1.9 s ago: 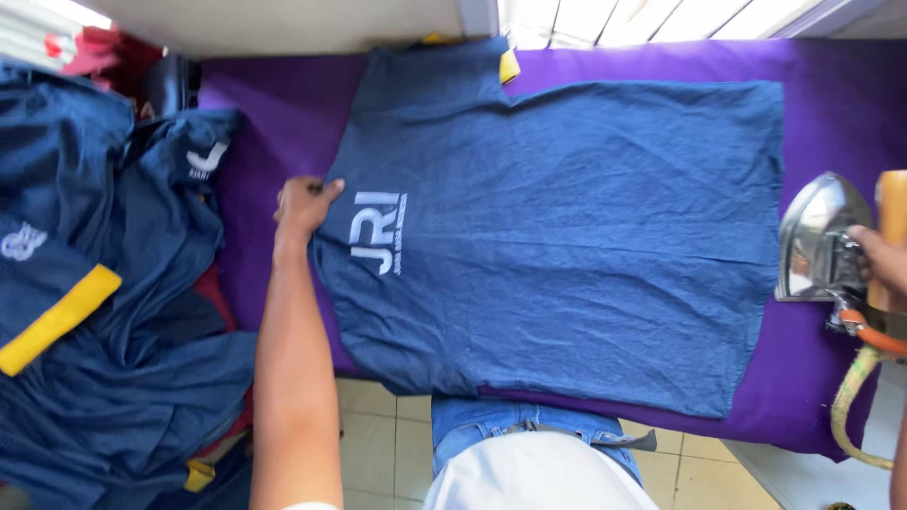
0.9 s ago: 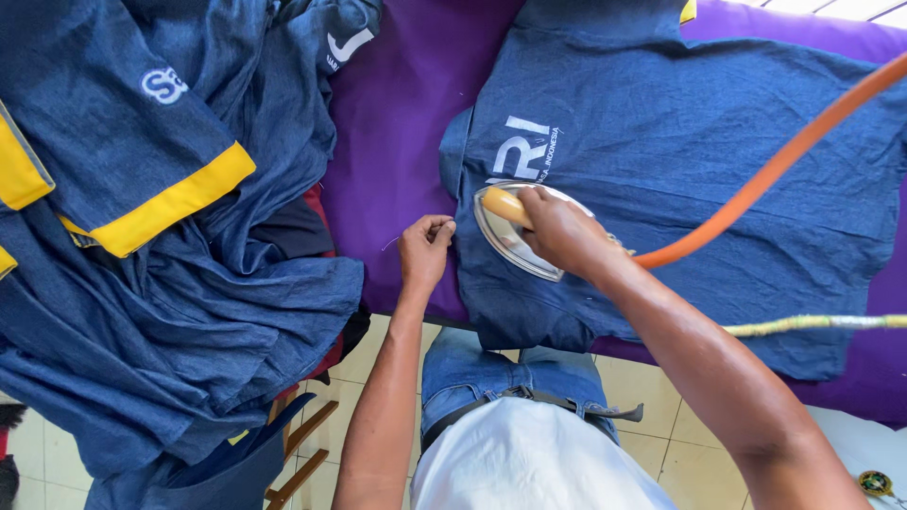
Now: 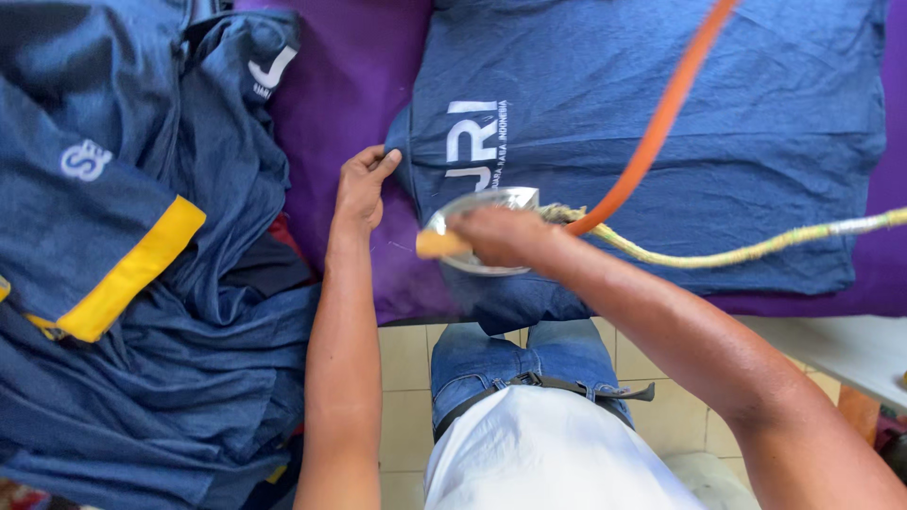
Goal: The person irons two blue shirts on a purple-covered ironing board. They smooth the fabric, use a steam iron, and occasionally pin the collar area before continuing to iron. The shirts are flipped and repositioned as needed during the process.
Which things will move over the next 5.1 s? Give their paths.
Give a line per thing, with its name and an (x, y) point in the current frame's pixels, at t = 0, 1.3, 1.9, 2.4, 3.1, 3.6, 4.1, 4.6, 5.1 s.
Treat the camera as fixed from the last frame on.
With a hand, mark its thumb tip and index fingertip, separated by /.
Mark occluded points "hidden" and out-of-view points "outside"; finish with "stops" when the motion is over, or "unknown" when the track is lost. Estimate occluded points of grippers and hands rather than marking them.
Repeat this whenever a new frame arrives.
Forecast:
blue short-sleeved shirt with yellow cuffs: (638, 142) (612, 149) (627, 143) (608, 147) (648, 139) stops
steel steam iron with wooden handle: (485, 231) (823, 233) (563, 272) (862, 271) (628, 234) (858, 210) (697, 166) (797, 128) (516, 90)
left hand: (397, 155)/(397, 147) (412, 239)/(393, 235) (438, 288)/(434, 291) (426, 292)/(422, 293) (562, 287)/(524, 258) (556, 294)/(531, 267) (558, 151)/(546, 109) (556, 151)/(539, 108) (512, 228)/(478, 201)
right hand: (473, 248)/(449, 230) (844, 220)/(862, 198) (544, 272)/(535, 255) (869, 270)/(876, 244) (612, 227)/(609, 214) (883, 200)/outside (689, 160)/(700, 140) (817, 116)/(831, 101) (494, 86)/(482, 67)

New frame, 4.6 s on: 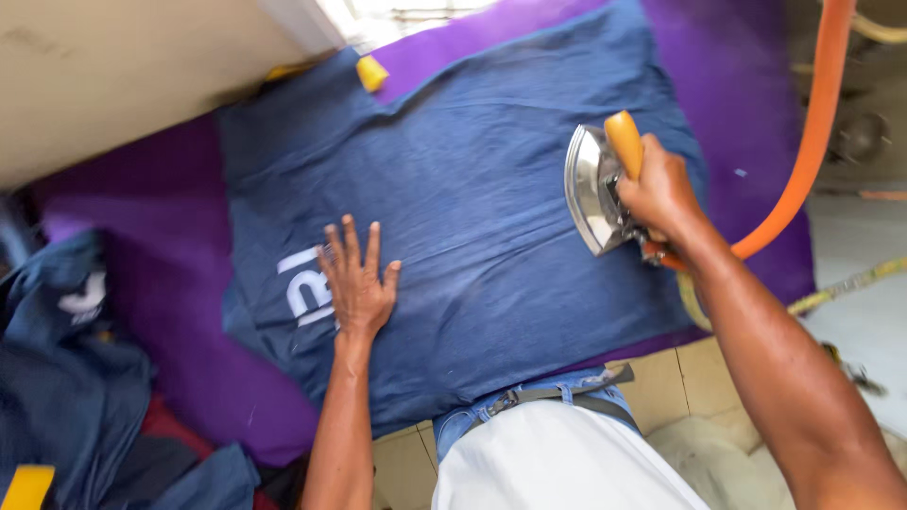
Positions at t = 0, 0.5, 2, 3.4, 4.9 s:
steel steam iron with wooden handle: (609, 187) (336, 225) (408, 173) (566, 198) (523, 252)
left hand: (399, 261)/(372, 223) (386, 335)/(347, 318) (309, 206)/(287, 180) (400, 188)/(382, 150) (416, 350)/(381, 323)
right hand: (626, 170)/(635, 152) (313, 227)/(297, 211) (382, 168)/(376, 154) (566, 189)/(565, 162) (517, 257)/(510, 237)

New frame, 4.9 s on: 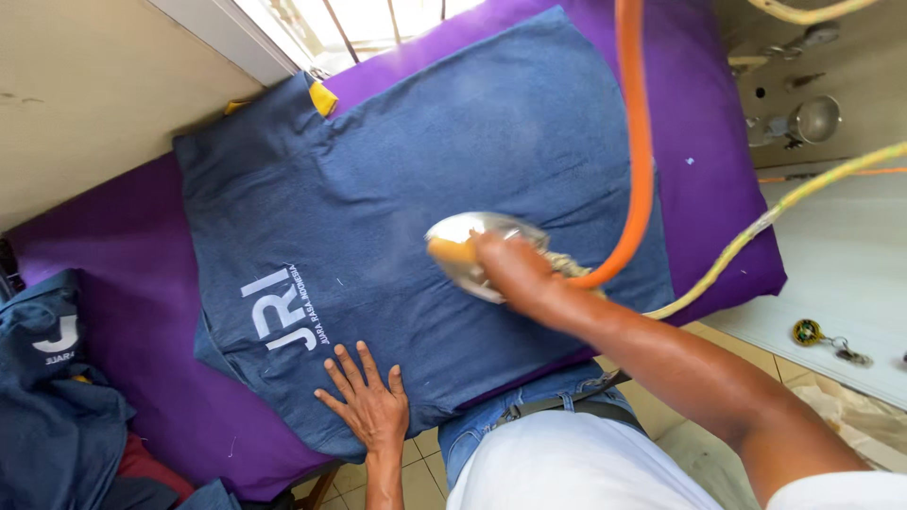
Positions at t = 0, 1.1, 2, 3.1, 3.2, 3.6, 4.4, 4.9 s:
steel steam iron with wooden handle: (489, 255) (523, 270) (581, 135) (649, 115) (643, 109) (538, 102) (645, 51) (636, 36)
left hand: (396, 364)/(359, 340) (363, 389)/(329, 368) (625, 341)/(632, 304) (444, 362)/(399, 354) (443, 362)/(397, 353) (423, 345)/(374, 333) (328, 348)/(293, 323) (332, 356)/(299, 331)
right hand: (484, 260)/(475, 242) (521, 250)/(521, 257) (584, 121)/(571, 100) (661, 99)/(667, 70) (651, 96)/(656, 60) (543, 82)/(545, 56) (634, 10)/outside outside

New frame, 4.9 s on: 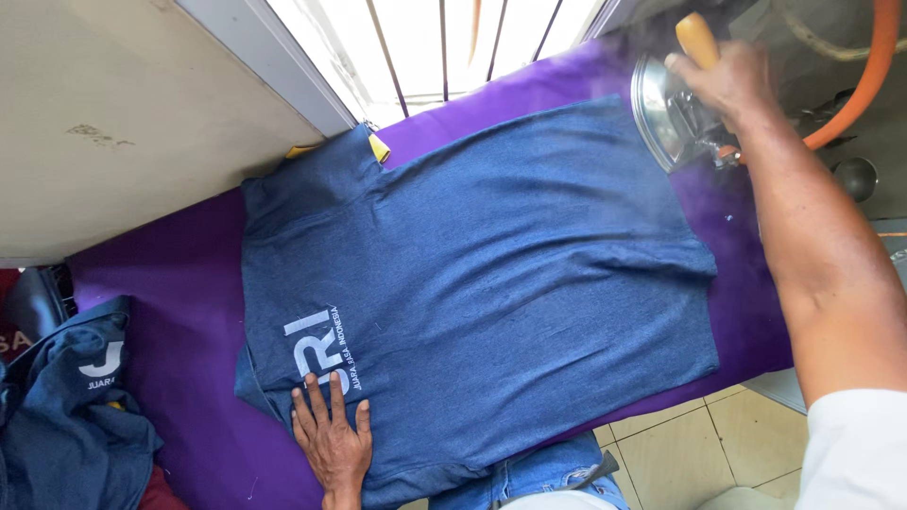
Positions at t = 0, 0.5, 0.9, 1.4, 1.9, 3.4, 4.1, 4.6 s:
blue short-sleeved shirt with yellow cuffs: (475, 297) (476, 296) (481, 293) (481, 293) (481, 293) (481, 293) (460, 287) (427, 307)
small black thread snips on a string: hidden hidden hidden hidden hidden hidden (447, 154) (359, 271)
left hand: (366, 401)/(336, 373) (423, 422)/(388, 394) (441, 433)/(402, 408) (475, 191)/(460, 152) (565, 197)/(567, 153) (354, 465)/(305, 487) (259, 379)/(240, 373) (259, 386)/(253, 372)
right hand: (668, 59)/(698, 61) (605, 97)/(593, 92) (629, 58)/(630, 42) (673, 122)/(703, 67) (643, 327)/(661, 277) (369, 101)/(364, 90) (455, 164)/(447, 142) (357, 286)/(351, 265)

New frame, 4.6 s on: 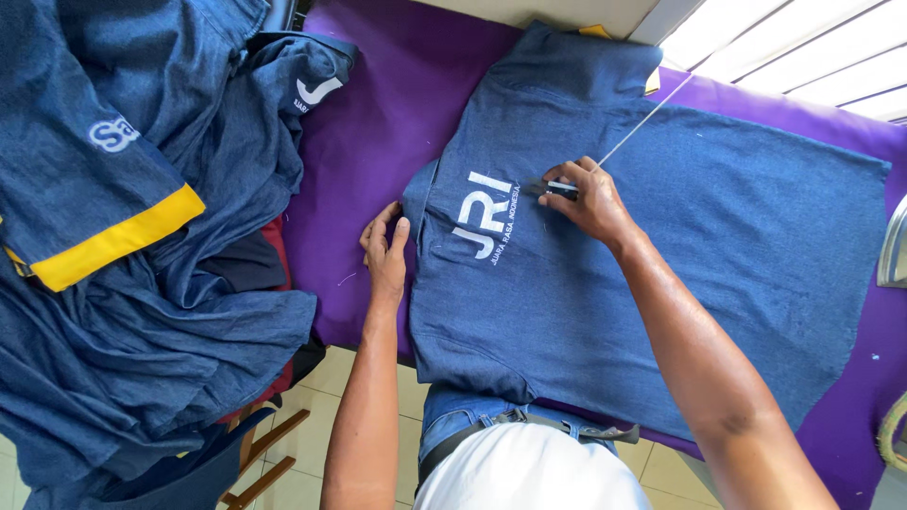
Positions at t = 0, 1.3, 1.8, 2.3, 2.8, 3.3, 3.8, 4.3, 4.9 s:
small black thread snips on a string: (553, 188) (542, 187) (542, 188) (542, 187) (542, 188) (527, 183) (510, 184) (530, 180) (682, 136)
left hand: (406, 220)/(399, 205) (403, 224)/(395, 208) (403, 224)/(394, 209) (402, 223)/(395, 208) (400, 223)/(394, 208) (401, 221)/(396, 207) (401, 222)/(395, 207) (402, 223)/(395, 207) (415, 249)/(380, 226)
right hand: (542, 200)/(548, 179) (540, 196)/(540, 184) (538, 196)/(538, 186) (539, 195)/(539, 182) (539, 195)/(539, 185) (523, 191)/(526, 178) (505, 190)/(507, 180) (522, 186)/(530, 175) (683, 145)/(696, 125)

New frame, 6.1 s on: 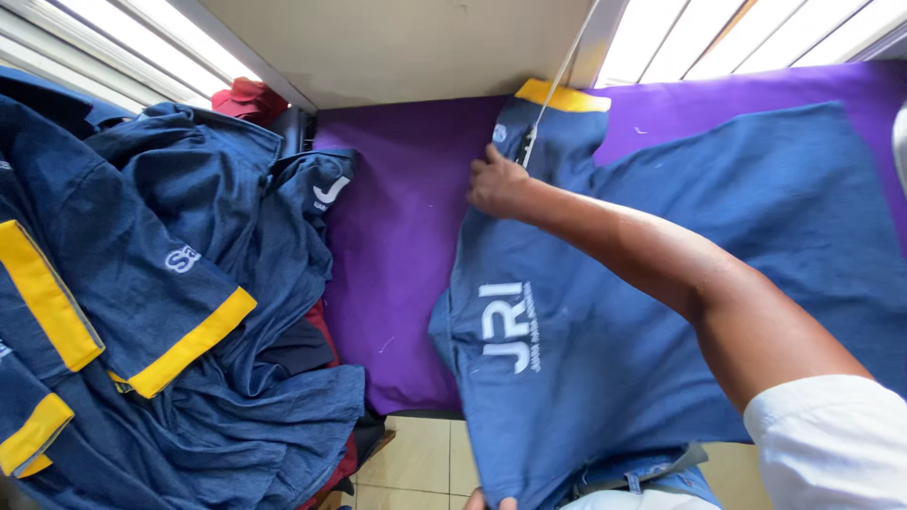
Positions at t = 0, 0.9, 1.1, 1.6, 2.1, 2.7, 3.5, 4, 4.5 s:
blue short-sleeved shirt with yellow cuffs: (652, 312) outside outside outside outside (715, 335) (664, 283) (656, 292) (685, 297)
left hand: (514, 464)/(513, 456) (439, 435)/(440, 420) (534, 308)/(553, 287) unknown

